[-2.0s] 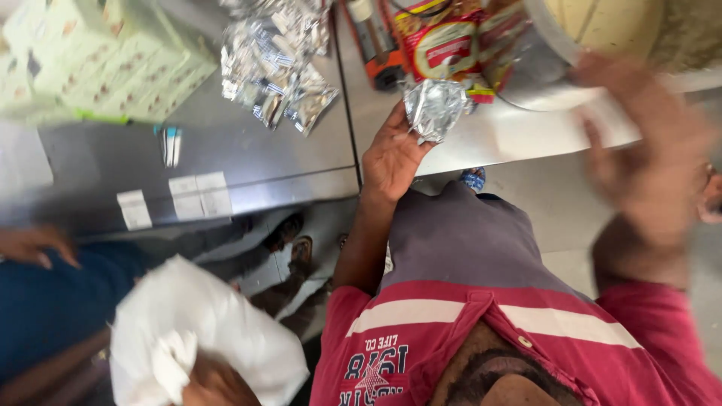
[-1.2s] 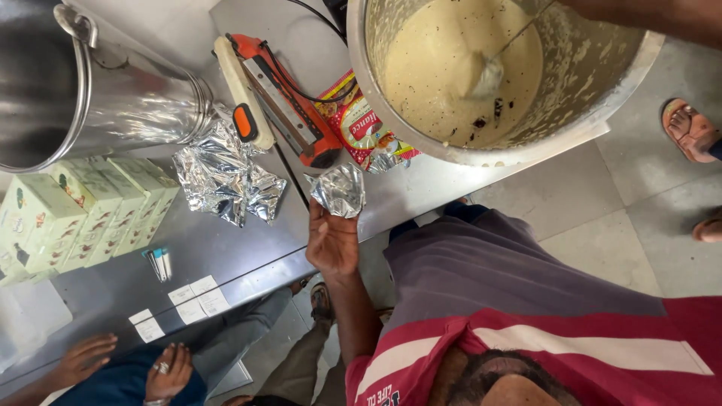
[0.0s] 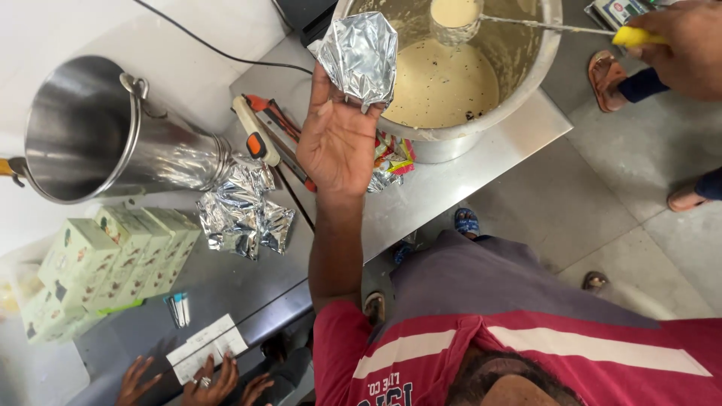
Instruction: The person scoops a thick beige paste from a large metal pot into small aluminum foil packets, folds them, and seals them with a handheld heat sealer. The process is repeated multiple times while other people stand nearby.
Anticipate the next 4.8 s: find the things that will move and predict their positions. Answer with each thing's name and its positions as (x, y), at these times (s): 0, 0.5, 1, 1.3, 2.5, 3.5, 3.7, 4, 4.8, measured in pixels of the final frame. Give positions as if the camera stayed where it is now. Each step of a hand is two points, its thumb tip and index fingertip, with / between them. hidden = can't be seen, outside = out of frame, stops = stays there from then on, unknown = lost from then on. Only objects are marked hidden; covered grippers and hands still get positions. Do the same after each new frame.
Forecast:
yellow-handled metal ladle: (547, 26) (468, 38) (483, 39) (539, 47) outside (522, 6) outside outside hidden
silver foil packet: (359, 59) (333, 62) (332, 47) (382, 11) outside outside outside outside (341, 157)
left hand: (323, 107)/(324, 52) (306, 118)/(301, 59) (304, 102)/(301, 45) (347, 40)/(353, 3) (359, 4)/outside outside outside (329, 11)/outside (315, 193)/(320, 166)
right hand: (634, 53)/(637, 30) (505, 36)/(506, 33) (556, 49)/(547, 25) (624, 78)/(610, 56) (653, 37)/outside (621, 99)/(598, 46) (607, 62)/(608, 22) (613, 24)/(612, 4) (390, 160)/(394, 160)

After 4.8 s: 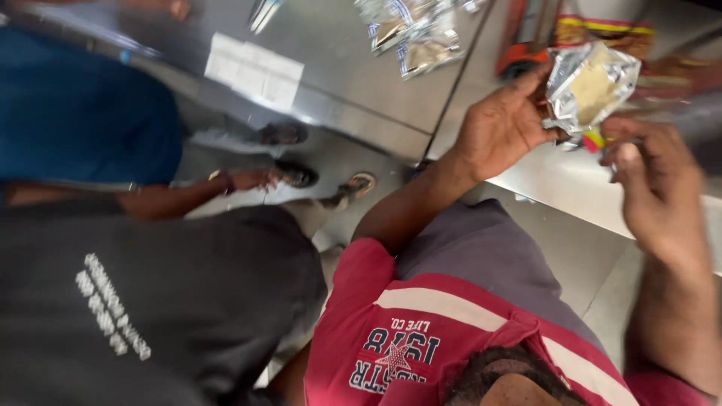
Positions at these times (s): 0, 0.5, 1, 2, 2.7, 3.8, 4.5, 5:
silver foil packet: (589, 87) (528, 93) (529, 90) (493, 117) (498, 113) (476, 92) (477, 122) (495, 127)
left hand: (516, 85)/(554, 67) (489, 85)/(518, 79) (508, 82)/(510, 68) (477, 115)/(482, 95) (479, 90)/(487, 80) (462, 73)/(463, 70) (458, 102)/(467, 107) (470, 117)/(473, 110)
right hand: (627, 148)/(619, 150) (553, 105)/(547, 99) (543, 91)/(559, 88) (499, 126)/(496, 134) (509, 137)/(513, 146) (485, 139)/(483, 133) (490, 153)/(491, 143) (521, 143)/(529, 139)

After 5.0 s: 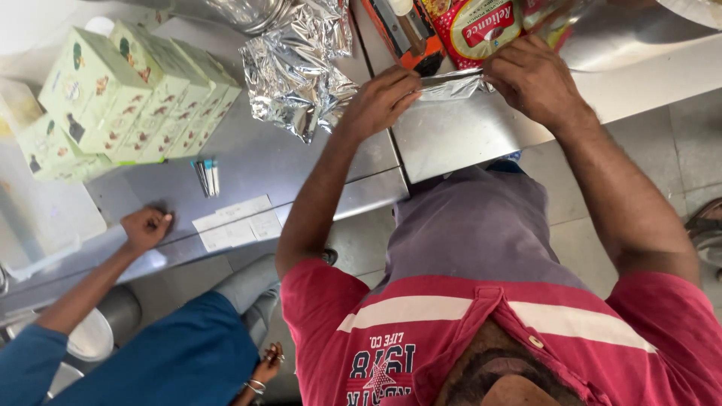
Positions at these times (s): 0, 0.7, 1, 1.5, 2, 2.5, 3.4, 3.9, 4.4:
silver foil packet: (451, 86) (453, 83) (440, 85) (375, 10) (382, 19) (382, 22) outside hidden hidden
orange and white heat sealer: (406, 28) (406, 28) (406, 28) (406, 28) outside outside outside outside outside
left hand: (422, 95)/(421, 87) (423, 80)/(419, 70) (410, 72)/(411, 68) outside outside outside outside outside outside
right hand: (486, 82)/(491, 74) (486, 77)/(494, 69) (476, 77)/(483, 69) (403, 9)/(410, 2) (412, 8)/(418, 10) (411, 16)/outside (414, 8)/outside outside outside

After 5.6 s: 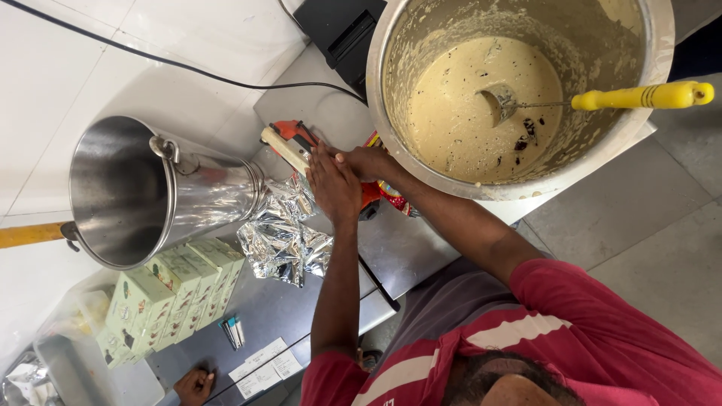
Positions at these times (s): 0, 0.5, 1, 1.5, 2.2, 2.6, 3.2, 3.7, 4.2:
silver foil packet: hidden hidden (326, 180) (320, 179) (293, 215) hidden hidden hidden hidden
silver foil packet: hidden hidden hidden hidden hidden (400, 225) (408, 223) (338, 258) (339, 278)
orange and white heat sealer: (316, 164) (311, 165) (316, 176) (316, 226) stops
left hand: (337, 155)/(319, 143) (335, 153)/(316, 141) (289, 147)/(282, 131) (347, 188)/(317, 184) (266, 224)/(266, 220) (274, 256)/(255, 255) (357, 277)/(347, 266) (362, 285)/(349, 280) (346, 278)/(330, 279)
right hand: (335, 171)/(323, 142) (334, 168)/(325, 145) (339, 173)/(325, 143) (350, 179)/(333, 151) (396, 228)/(382, 208) (410, 250)/(398, 228) (422, 244)/(418, 234) (378, 262)/(378, 252) (351, 280)/(352, 277)

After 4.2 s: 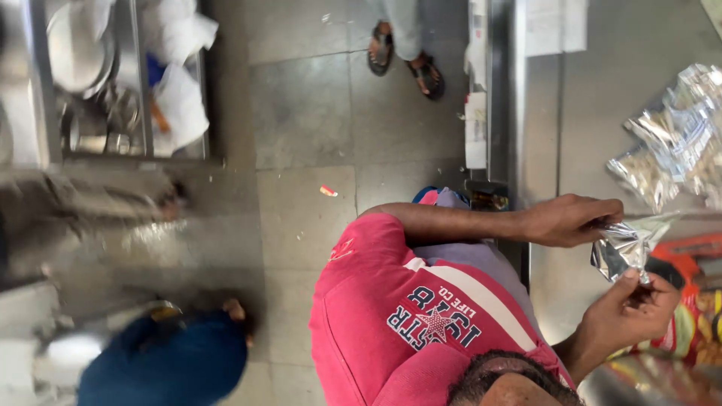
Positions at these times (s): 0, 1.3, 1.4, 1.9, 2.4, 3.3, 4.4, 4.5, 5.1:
silver foil packet: (626, 248) (606, 257) (593, 259) (633, 304) (610, 330) (647, 349) (605, 398) (602, 393) (613, 398)
left hand: (607, 239)/(620, 217) (572, 241)/(603, 233) (566, 252)/(594, 240) (609, 297)/(619, 293) (618, 311)/(619, 319) (627, 316)/(624, 315) (575, 390)/(585, 385) (577, 377)/(578, 372) (592, 371)/(601, 378)
right hand: (624, 277)/(628, 282) (602, 299)/(612, 295) (588, 302)/(595, 304) (630, 340)/(645, 337) (614, 346)/(609, 335) (604, 371)/(610, 381) (580, 385)/(591, 351) (585, 389)/(594, 355) (589, 393)/(588, 387)

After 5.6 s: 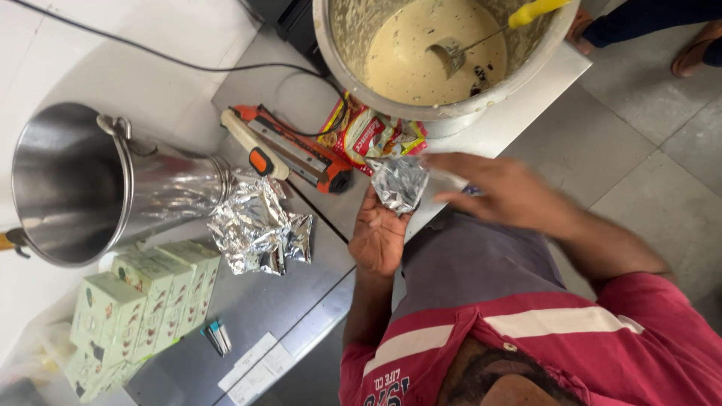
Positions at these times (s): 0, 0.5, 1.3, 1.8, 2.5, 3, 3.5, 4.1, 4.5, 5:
yellow-handled metal ladle: (508, 25) (493, 33) outside outside outside outside outside outside outside (473, 70)
silver foil packet: (397, 183) (368, 176) (331, 144) outside outside outside outside outside (315, 97) (342, 206)
left hand: (374, 219)/(381, 174) (346, 223)/(342, 175) (313, 209)/(300, 146) (352, 9)/outside outside outside outside outside (266, 152)/(283, 103) (318, 242)/(321, 209)
right hand: (439, 201)/(425, 158) (529, 33)/(549, 19) outside/(645, 19) outside/(684, 34) outside/(721, 1) (712, 43)/outside (670, 93)/(683, 37) outside/(677, 18) unknown

